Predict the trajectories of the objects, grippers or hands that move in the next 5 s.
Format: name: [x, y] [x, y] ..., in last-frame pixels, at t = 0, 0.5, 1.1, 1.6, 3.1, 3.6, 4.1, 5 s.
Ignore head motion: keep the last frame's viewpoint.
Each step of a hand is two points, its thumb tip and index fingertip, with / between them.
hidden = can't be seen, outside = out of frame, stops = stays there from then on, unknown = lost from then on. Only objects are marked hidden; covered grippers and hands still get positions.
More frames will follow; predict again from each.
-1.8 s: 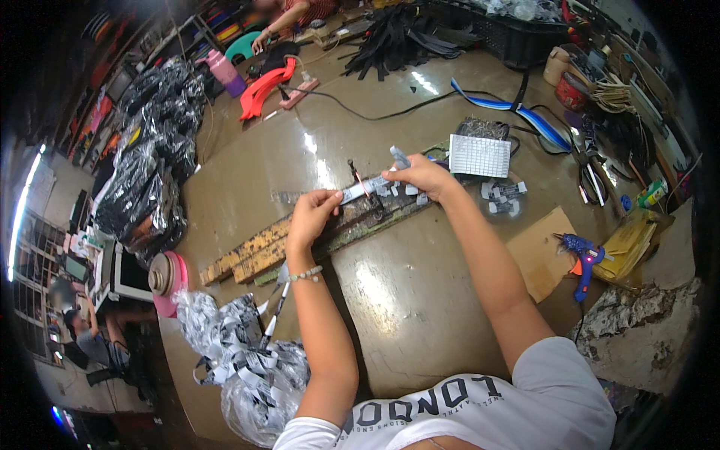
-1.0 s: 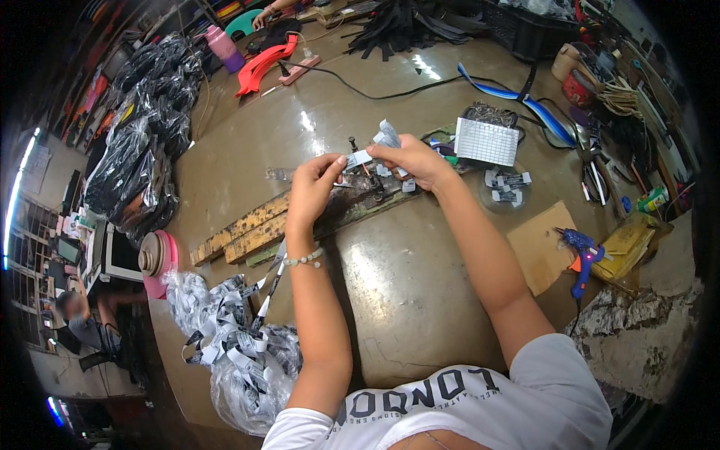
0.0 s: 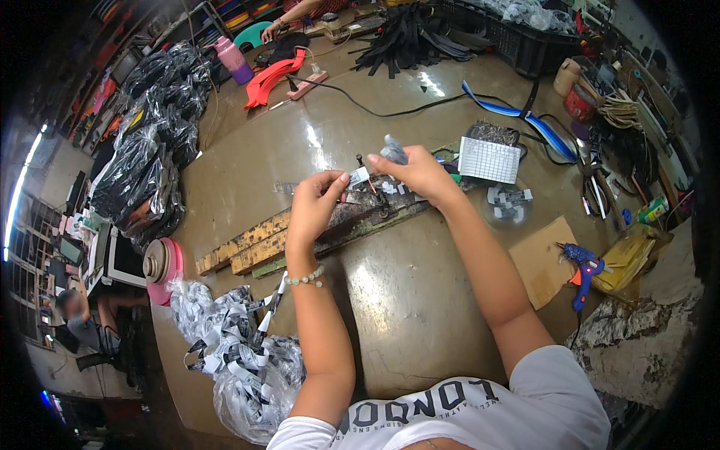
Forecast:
bunch of cut white labels: [393, 151] [417, 141] [415, 146] [417, 154] [388, 163] [404, 157] [395, 149] [415, 149]
left hand: [346, 178]/[347, 183] [336, 195]/[340, 200] [338, 186]/[339, 196] [344, 190]/[345, 193] [351, 187]/[351, 188] [346, 187]/[344, 189] [360, 178]/[361, 179] [338, 193]/[340, 192]
right hand: [370, 165]/[384, 173] [393, 160]/[405, 159] [394, 163]/[404, 164] [398, 172]/[403, 176] [372, 176]/[374, 182] [388, 172]/[397, 174] [370, 168]/[379, 175] [396, 163]/[409, 170]

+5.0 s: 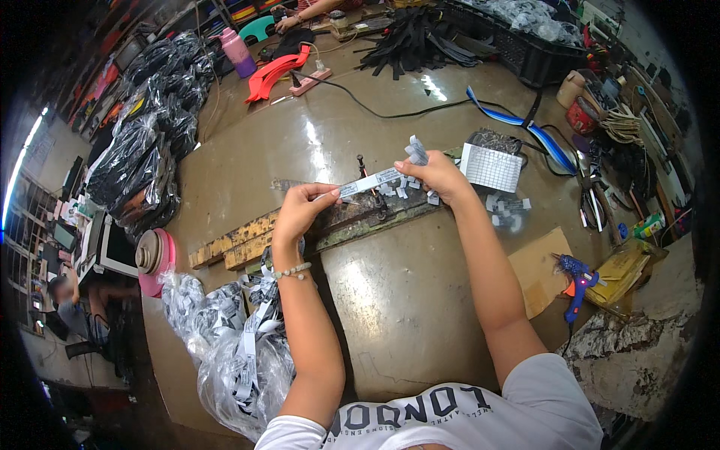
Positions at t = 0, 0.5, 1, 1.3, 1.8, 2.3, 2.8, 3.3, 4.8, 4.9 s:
bunch of cut white labels: [416, 152] [415, 157] [394, 157] [397, 155] [395, 163] [392, 157] [426, 140] [421, 151] [454, 221] [449, 223]
white printed label strip: [364, 183] [357, 190] [353, 180] [357, 181] [358, 190] [353, 181] [370, 175] [370, 180] [369, 239] [371, 234]
left hand: [337, 193]/[338, 191] [337, 196]/[338, 193] [339, 185]/[339, 183] [342, 188]/[341, 187] [344, 195]/[343, 193] [344, 183]/[341, 182] [341, 190]/[342, 194] [345, 188]/[345, 194] [350, 246]/[352, 242] [354, 243]/[354, 238]
right hand: [396, 165]/[409, 173] [396, 169]/[408, 178] [372, 170]/[375, 178] [374, 172]/[375, 177] [378, 182]/[381, 185] [366, 176]/[372, 181] [400, 159]/[404, 160] [398, 169]/[403, 170] [455, 181]/[454, 195] [446, 185]/[447, 198]

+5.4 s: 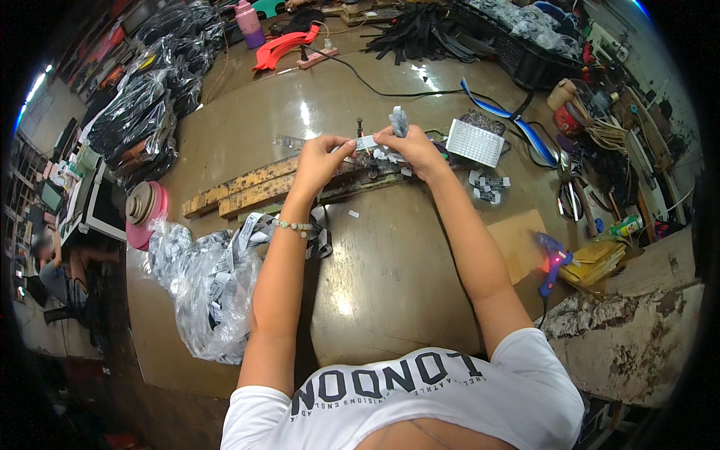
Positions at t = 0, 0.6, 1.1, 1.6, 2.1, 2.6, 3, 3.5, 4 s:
bunch of cut white labels: [398, 123] [389, 130] [389, 120] [412, 112] [414, 117] [413, 123] [411, 128] [398, 127] [418, 179]
white printed label strip: [364, 143] [360, 149] [358, 138] [370, 137] [367, 139] [370, 146] [369, 150] [366, 164] [399, 199]
left hand: [354, 143]/[353, 149] [351, 150]/[351, 154] [352, 141]/[350, 145] [356, 144]/[346, 145] [347, 147]/[346, 149] [349, 152]/[347, 152] [350, 155]/[348, 155] [354, 174]/[354, 167] [392, 206]/[396, 198]
right hand: [377, 138]/[378, 143] [370, 144]/[376, 150] [365, 135]/[369, 141] [386, 129]/[391, 133] [389, 130]/[393, 134] [391, 136]/[395, 141] [390, 140]/[394, 144] [379, 141]/[377, 151] [415, 166]/[374, 161]

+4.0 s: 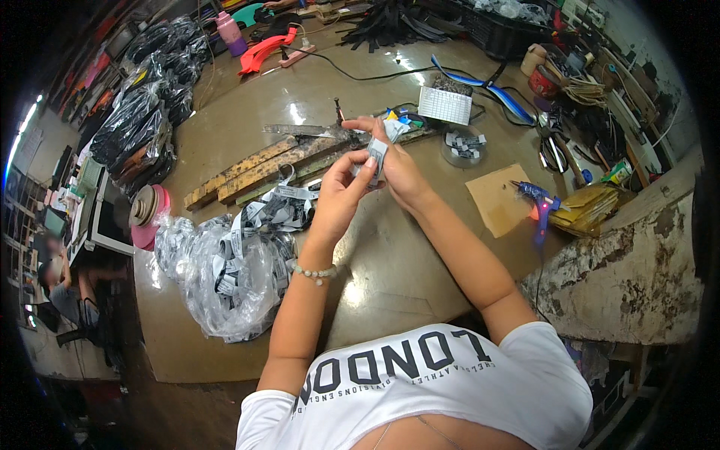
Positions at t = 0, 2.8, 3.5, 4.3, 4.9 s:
long tangled printed label ribbon: [279, 209] [279, 209] [279, 209] [294, 210] [191, 217]
right hand: [382, 121]/[349, 127] [447, 208]/[432, 184] [394, 220]/[374, 191] [312, 203]/[316, 197] [313, 156]/[316, 169]

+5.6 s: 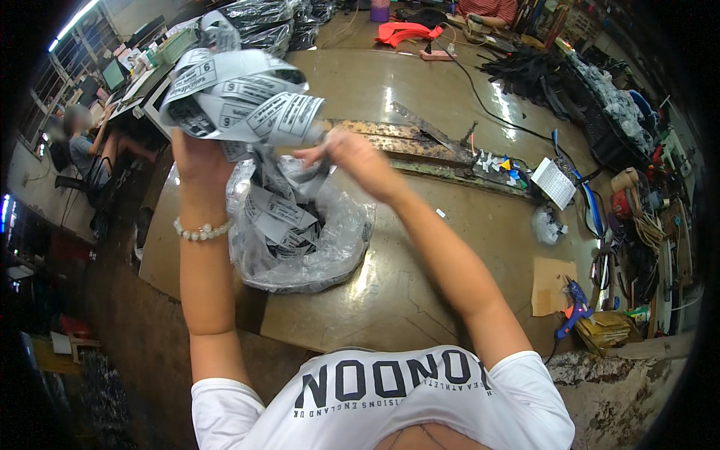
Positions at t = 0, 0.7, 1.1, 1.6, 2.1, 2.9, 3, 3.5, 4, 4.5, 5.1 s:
long tangled printed label ribbon: [242, 101] [229, 134] [190, 199] [171, 245] [170, 243] [289, 234] [275, 239] [291, 228] [282, 237] [296, 222] [275, 262]
left hand: [162, 112]/[201, 70] [154, 124]/[205, 79] [142, 186]/[146, 170] [100, 248]/[117, 255] [94, 252]/[115, 257] [294, 233]/[273, 225] [297, 242]/[274, 226] [300, 243]/[237, 184] [276, 219]/[279, 203] [297, 197]/[308, 176] [275, 282]/[279, 231]
right hand: [339, 137]/[319, 147] [553, 82]/[525, 69] [315, 28]/[301, 30] [347, 182]/[335, 170] [417, 143]/[412, 144] [633, 164]/[624, 154] [646, 178]/[639, 168] [676, 215]/[674, 207] [668, 259]/[667, 251] [367, 255]/[355, 244] [410, 221]/[411, 225]

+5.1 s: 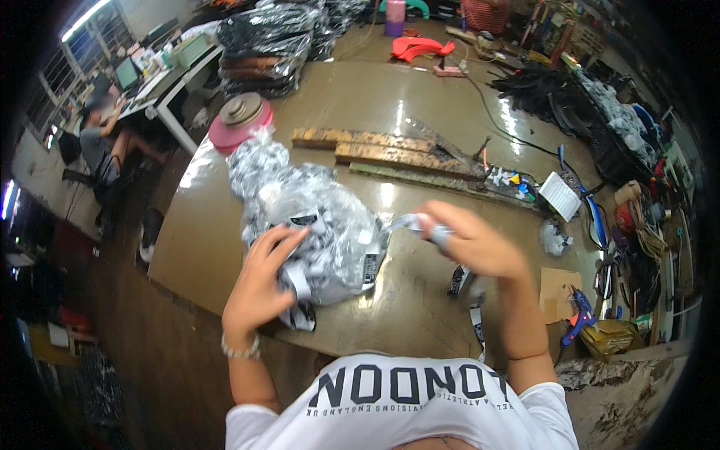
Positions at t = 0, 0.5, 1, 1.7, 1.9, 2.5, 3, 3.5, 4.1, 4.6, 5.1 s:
long tangled printed label ribbon: [298, 264] [302, 256] [332, 209] [494, 92] [481, 70] [358, 133] [480, 105] [472, 78] [376, 62] [364, 124] [515, 39]
left hand: [295, 285]/[304, 235] [273, 279]/[287, 255] [305, 204]/[307, 174] [495, 132]/[494, 116] [335, 109]/[346, 104] [156, 165]/[156, 168] [491, 129]/[487, 114] [420, 114]/[420, 95] [216, 107]/[218, 121] [206, 198]/[206, 170] [505, 76]/[488, 65]
right hand: [433, 227]/[432, 232] [358, 230]/[352, 223] [484, 130]/[476, 130] [553, 34]/[553, 25] [583, 62]/[581, 45] [527, 131]/[524, 120] [505, 112]/[510, 105] [565, 74]/[554, 67] [579, 61]/[574, 60] [573, 74]/[571, 73] [573, 21]/[557, 7]

